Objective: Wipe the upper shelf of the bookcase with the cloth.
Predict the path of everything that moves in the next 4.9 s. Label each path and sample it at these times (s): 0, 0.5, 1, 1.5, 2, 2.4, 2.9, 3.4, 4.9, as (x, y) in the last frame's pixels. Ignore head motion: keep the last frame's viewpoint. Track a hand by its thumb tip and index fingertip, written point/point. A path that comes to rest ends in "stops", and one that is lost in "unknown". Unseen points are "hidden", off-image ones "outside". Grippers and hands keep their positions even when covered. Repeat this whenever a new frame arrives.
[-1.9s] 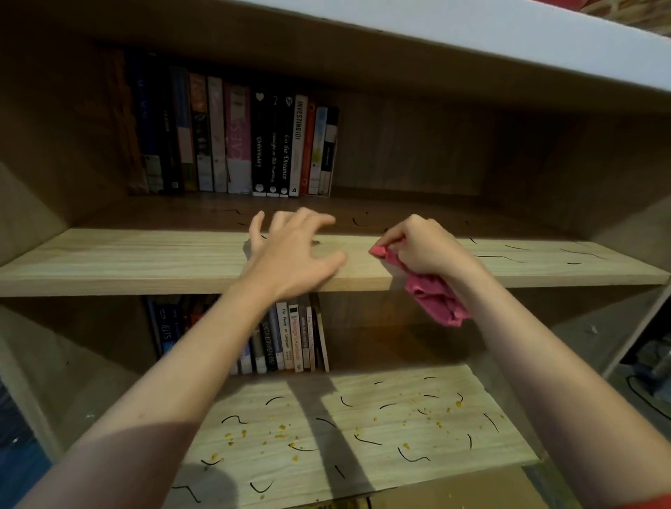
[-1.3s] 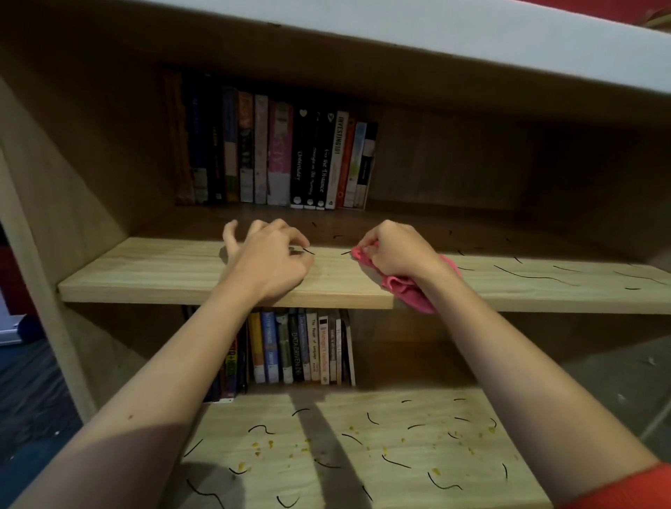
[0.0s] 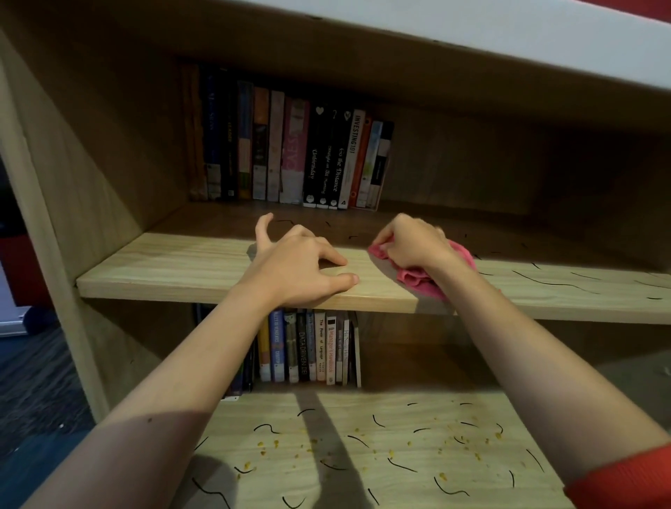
pink cloth: (419, 276) (416, 296) (421, 278) (402, 293) (396, 287) (370, 271) (379, 279) (380, 272) (351, 262)
left hand: (362, 270)/(350, 259) (361, 272)/(352, 260) (338, 247)/(337, 234) (317, 250)/(304, 242) (322, 255)/(304, 245) (322, 256)/(306, 245) (321, 255)/(305, 245) (316, 253)/(304, 246) (292, 240)/(256, 230)
right hand: (380, 245)/(363, 248) (362, 254)/(348, 256) (381, 244)/(368, 244) (351, 255)/(332, 257) (341, 257)/(323, 259) (322, 242)/(306, 245) (328, 245)/(313, 250) (333, 243)/(315, 249) (310, 234)/(297, 234)

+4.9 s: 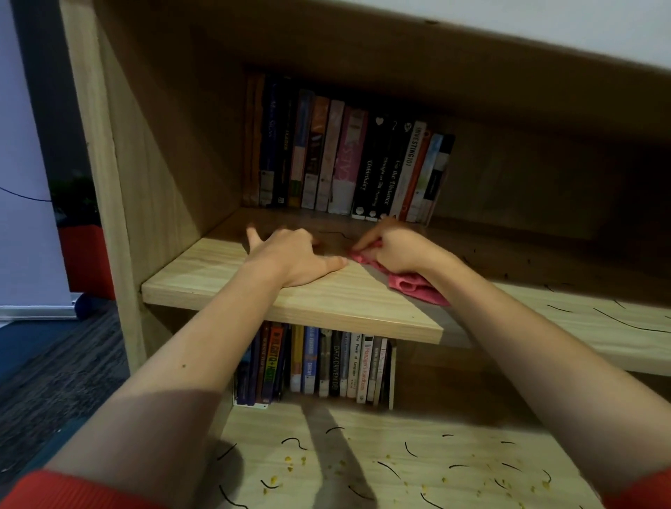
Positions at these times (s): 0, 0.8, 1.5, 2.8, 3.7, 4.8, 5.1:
pink cloth: (407, 282) (411, 283) (397, 271) (373, 227) (384, 235) (385, 254) (366, 259)
left hand: (348, 255)/(308, 240) (349, 255)/(311, 240) (315, 233)/(287, 227) (331, 244)/(296, 233) (330, 245)/(297, 231) (330, 243)/(294, 232) (309, 213)/(287, 220)
right hand: (365, 249)/(350, 248) (363, 252)/(349, 254) (358, 243)/(342, 243) (342, 227)/(339, 225) (349, 230)/(349, 226) (353, 231)/(359, 234) (350, 189)/(349, 205)

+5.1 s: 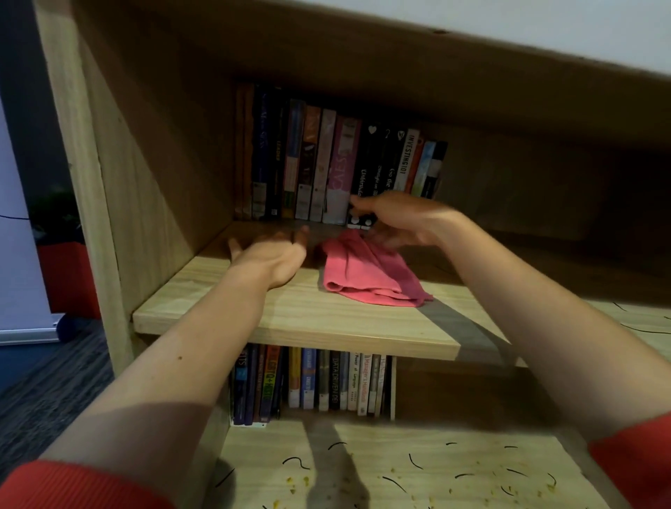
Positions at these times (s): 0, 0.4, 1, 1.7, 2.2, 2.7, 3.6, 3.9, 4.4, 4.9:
pink cloth: (367, 272) (326, 269) (325, 271) (349, 255) (351, 259) (358, 256) (347, 253) (348, 253) (348, 254) (353, 253)
left hand: (306, 228)/(283, 234) (321, 218)/(289, 236) (335, 255)/(330, 263) (365, 242)/(354, 249) (363, 242)/(368, 239) (369, 247)/(382, 245) (354, 242)/(373, 242) (359, 240)/(372, 240) (354, 241)/(379, 246) (356, 242)/(383, 247)
right hand: (348, 201)/(347, 217) (351, 257)/(338, 244) (420, 279)/(431, 263) (413, 274)/(423, 273) (413, 270)/(433, 278) (413, 270)/(430, 277) (413, 269)/(430, 278) (413, 269)/(429, 276) (413, 269)/(434, 281) (414, 269)/(435, 281)

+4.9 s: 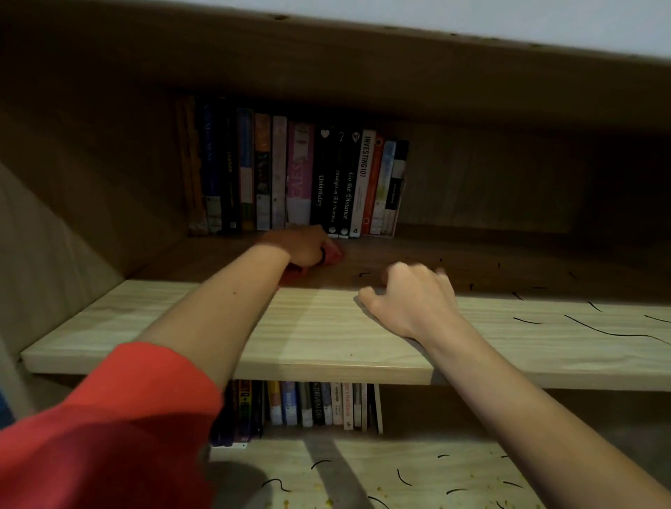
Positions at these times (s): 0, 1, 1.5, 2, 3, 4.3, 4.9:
pink cloth: (310, 263) (299, 360) (294, 363) (324, 276) (322, 282) (330, 290) (345, 300)
left hand: (309, 252)/(342, 255) (316, 329)/(382, 326) (315, 328)/(400, 341) (347, 257)/(355, 252) (328, 261)/(369, 269) (342, 272)/(373, 278) (367, 285)/(371, 280)
right hand: (362, 279)/(387, 290) (408, 360)/(410, 342) (423, 302)/(404, 297) (376, 308)/(384, 279) (373, 310)/(384, 283) (374, 312)/(390, 287) (427, 310)/(435, 291)

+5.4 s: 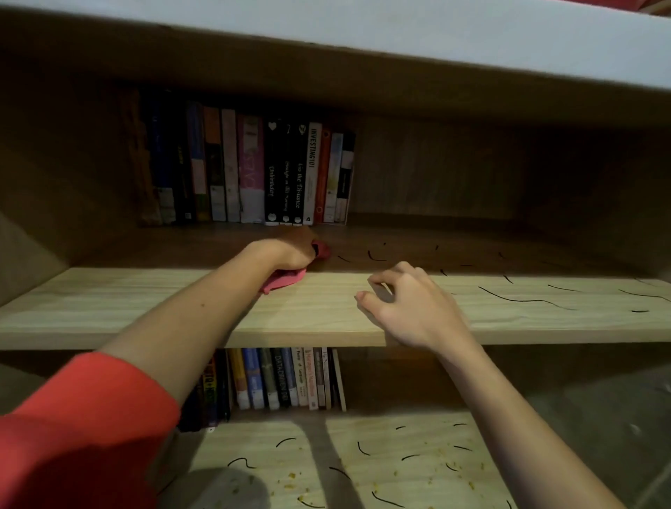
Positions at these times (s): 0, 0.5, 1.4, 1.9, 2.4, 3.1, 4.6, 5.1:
pink cloth: (291, 272) (307, 267) (292, 269) (300, 258) (296, 270) (310, 258) (293, 277) (301, 296)
left hand: (320, 246)/(315, 259) (324, 246)/(351, 253) (310, 251)/(345, 261) (320, 244)/(341, 250) (317, 248)/(344, 255) (332, 243)/(351, 243) (313, 257)/(340, 270) (327, 278)/(363, 283)
right hand: (354, 287)/(366, 274) (356, 286)/(366, 276) (356, 286)/(366, 269) (355, 285)/(366, 266) (356, 284)/(366, 268) (356, 285)/(367, 267) (355, 285)/(367, 267) (387, 279)/(387, 278)

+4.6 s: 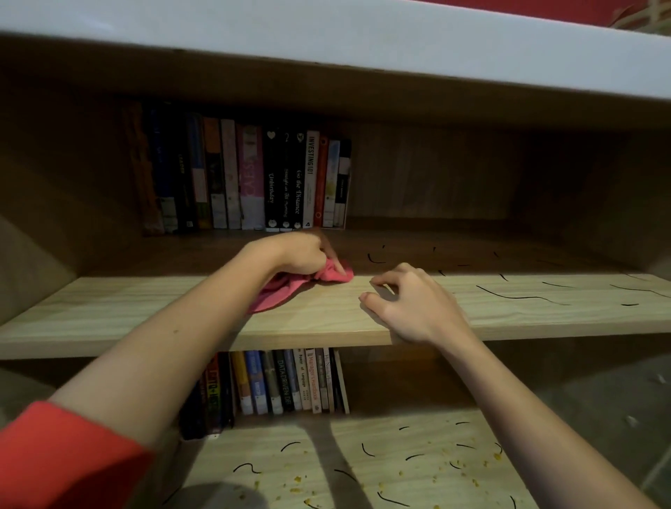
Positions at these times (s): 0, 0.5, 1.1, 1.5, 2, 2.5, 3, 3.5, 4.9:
pink cloth: (297, 281) (305, 299) (328, 331) (426, 332) (447, 342) (513, 342) (524, 339) (533, 349) (478, 305)
left hand: (315, 261)/(342, 273) (330, 281)/(365, 284) (375, 301)/(367, 284) (411, 298)/(396, 273) (358, 267)/(364, 260) (383, 270)/(375, 265) (429, 277)/(421, 263) (433, 280)/(428, 270) (394, 274)/(416, 254)
right hand: (358, 287)/(369, 270) (389, 280)/(388, 280) (468, 307)/(452, 308) (472, 269)/(450, 272) (412, 307)/(413, 290) (459, 299)/(452, 287) (450, 297)/(447, 283) (473, 299)/(475, 287) (434, 282)/(426, 280)

